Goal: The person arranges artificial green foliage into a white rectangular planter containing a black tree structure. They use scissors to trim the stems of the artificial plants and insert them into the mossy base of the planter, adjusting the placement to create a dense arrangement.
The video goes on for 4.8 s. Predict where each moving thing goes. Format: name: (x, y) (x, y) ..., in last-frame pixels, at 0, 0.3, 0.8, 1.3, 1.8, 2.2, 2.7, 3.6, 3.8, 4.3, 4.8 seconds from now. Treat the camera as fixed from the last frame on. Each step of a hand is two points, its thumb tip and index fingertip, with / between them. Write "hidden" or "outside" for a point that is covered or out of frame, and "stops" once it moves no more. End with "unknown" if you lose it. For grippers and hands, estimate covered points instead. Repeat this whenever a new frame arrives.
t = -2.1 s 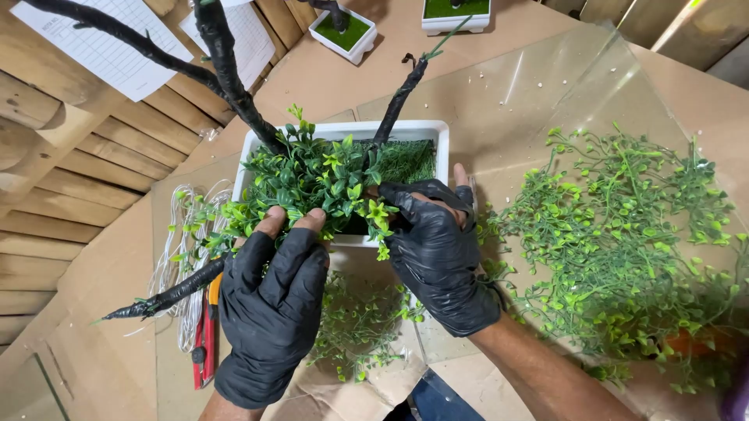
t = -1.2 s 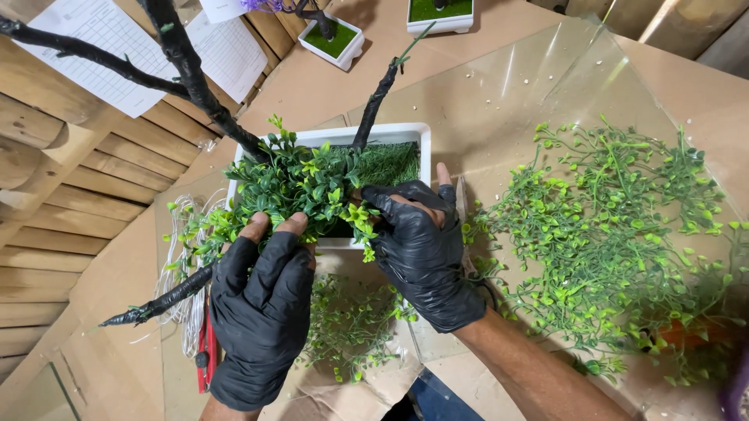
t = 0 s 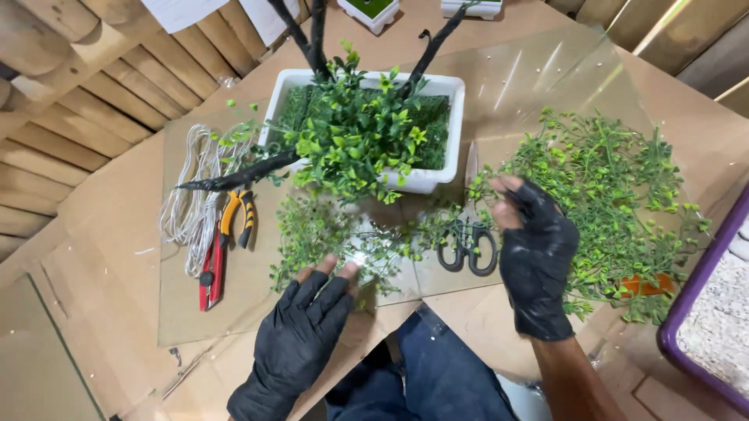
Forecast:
left hand: (346, 311)/(360, 280) (342, 332)/(334, 297) (308, 334)/(285, 303) (287, 332)/(280, 306) (296, 327)/(283, 302) (300, 330)/(284, 302) (308, 325)/(300, 300) (252, 157)/(263, 144) (287, 159)/(275, 142) (293, 169)/(291, 159) (285, 153)/(275, 146)
right hand: (500, 203)/(504, 181) (413, 285)/(414, 260) (394, 299)/(391, 284) (317, 309)/(315, 268) (334, 279)/(330, 255) (366, 262)/(368, 246) (443, 218)/(483, 190) (423, 157)/(447, 145) (447, 154)/(457, 136) stops

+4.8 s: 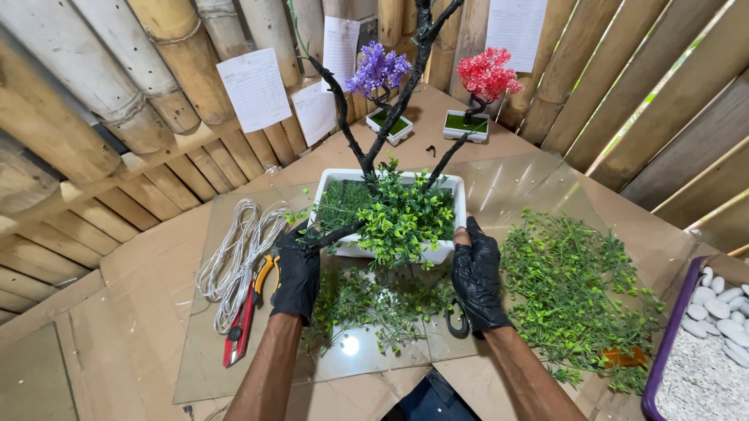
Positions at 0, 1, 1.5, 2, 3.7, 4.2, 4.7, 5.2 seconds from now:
white planter with black artificial tree: (389, 213) (389, 214) (391, 215) (401, 211) stops
left hand: (328, 223)/(319, 218) (325, 237)/(310, 220) (335, 225)/(318, 213) (327, 192)/(328, 190) (347, 196)/(349, 204) (334, 253)/(332, 238) (353, 318)/(348, 299) (357, 322)/(352, 303)
right hand: (456, 228)/(463, 216) (458, 228)/(468, 217) (450, 239)/(472, 225) (448, 255)/(472, 232) (416, 268)/(453, 261) (413, 252)/(464, 253) (402, 249)/(453, 243) (421, 329)/(433, 307)

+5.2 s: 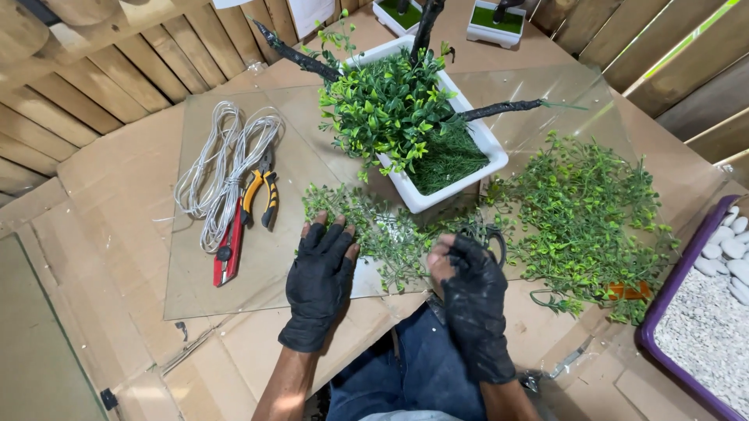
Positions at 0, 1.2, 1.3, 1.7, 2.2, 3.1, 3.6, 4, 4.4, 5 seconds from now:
green artificial leaf sprig: hidden hidden hidden hidden hidden hidden hidden (398, 228) (389, 212) (477, 212)
left hand: (358, 246)/(353, 226) (352, 248)/(348, 228) (353, 248)/(347, 227) (389, 277)/(385, 246) (362, 266)/(362, 246) (350, 267)/(345, 251) (357, 265)/(349, 247) (363, 267)/(351, 249) (364, 267)/(359, 246) (366, 267)/(362, 250)
right hand: (430, 257)/(444, 234) (421, 266)/(424, 254) (421, 261)/(419, 248) (400, 259)/(398, 247) (388, 267)/(384, 259) (407, 259)/(403, 242) (429, 238)/(424, 225) (426, 239)/(427, 227) (416, 243)/(418, 234) (433, 245)/(425, 264)

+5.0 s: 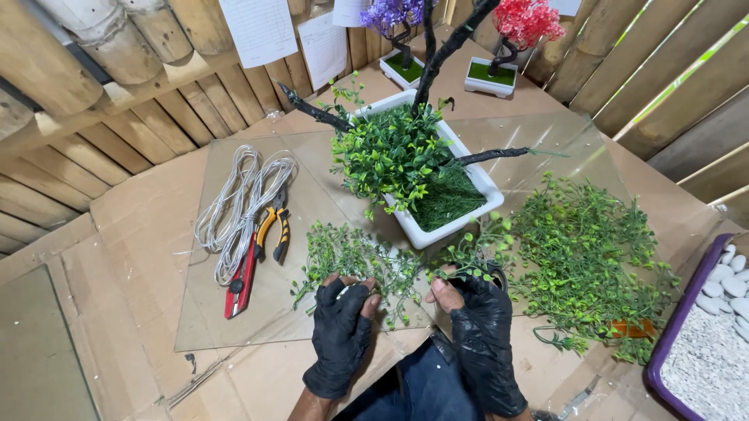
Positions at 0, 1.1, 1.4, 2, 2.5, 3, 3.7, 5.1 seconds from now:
green artificial leaf sprig: (477, 248) (512, 263) (513, 263) (564, 246) (543, 92) (507, 107) (485, 124) (478, 137)
left hand: (373, 300)/(370, 283) (437, 197)/(440, 152) (436, 196)/(436, 152) (431, 198)/(433, 155) (431, 194)/(428, 154) (428, 196)/(426, 160) (425, 195)/(425, 160) (420, 187)/(418, 161)
right hand: (437, 279)/(430, 297) (494, 277)/(491, 275) (492, 279)/(492, 271) (519, 258)/(519, 252) (506, 136)/(488, 142) (462, 124)/(454, 129) (444, 156)/(441, 139) (459, 164)/(442, 148)

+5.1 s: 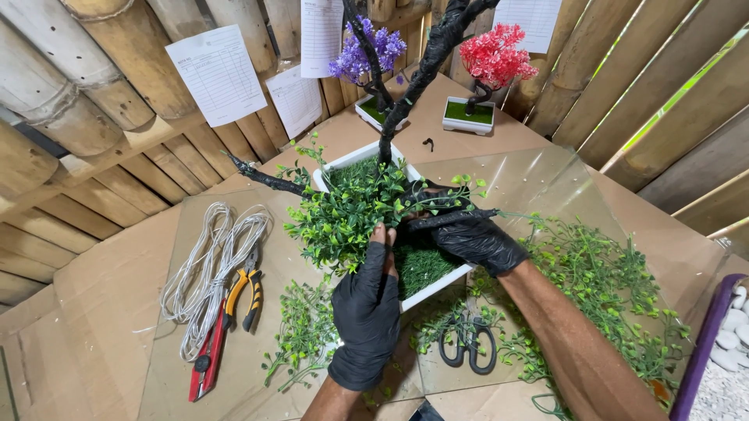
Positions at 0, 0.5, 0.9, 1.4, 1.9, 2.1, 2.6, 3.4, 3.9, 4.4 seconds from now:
green artificial leaf sprig: (447, 195) (443, 201) (441, 181) (446, 172) stops
green artificial leaf sprig: hidden hidden hidden hidden hidden hidden hidden hidden (415, 339) (430, 335)
left hand: (384, 258)/(377, 234) (385, 262)/(378, 236) (391, 273)/(386, 248) (405, 322)/(418, 293) (334, 395)/(327, 368) (366, 407)/(360, 378) (396, 388)/(381, 348) (387, 369)/(375, 335) (389, 370)/(378, 337) (378, 363)/(370, 336)
right hand: (430, 224)/(413, 205) (429, 223)/(413, 202) (432, 230)/(412, 215) (437, 197)/(433, 173) (515, 302)/(520, 287) (473, 359)/(477, 341) (410, 343)/(400, 325) (419, 336)/(416, 321) (427, 342)/(419, 326) (479, 329)/(459, 309)

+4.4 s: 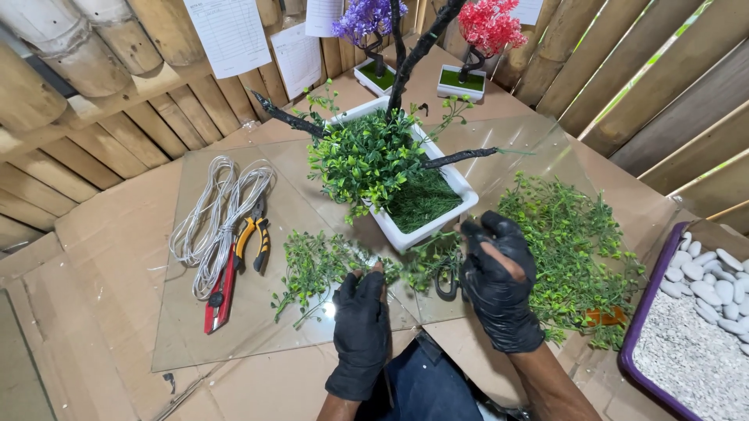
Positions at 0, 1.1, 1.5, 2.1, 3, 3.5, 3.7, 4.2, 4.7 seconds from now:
green artificial leaf sprig: (435, 253) (529, 202) (526, 219) (525, 248) (507, 224) (510, 248) (504, 228) (523, 201) (500, 152)
left hand: (383, 292)/(377, 267) (382, 293)/(374, 273) (373, 289)/(366, 280) (412, 266)/(406, 246) (429, 249)/(443, 264) (435, 244)/(446, 259) (430, 234)/(438, 249) (437, 210)/(447, 222) (429, 171)/(432, 158)
right hand: (478, 246)/(462, 228) (469, 210)/(459, 218) (471, 219)/(466, 212) (460, 242)/(455, 238) (461, 275)/(482, 197) (469, 258)/(474, 234) (487, 260)/(504, 192) (503, 216)/(505, 210) (480, 152)/(494, 141)

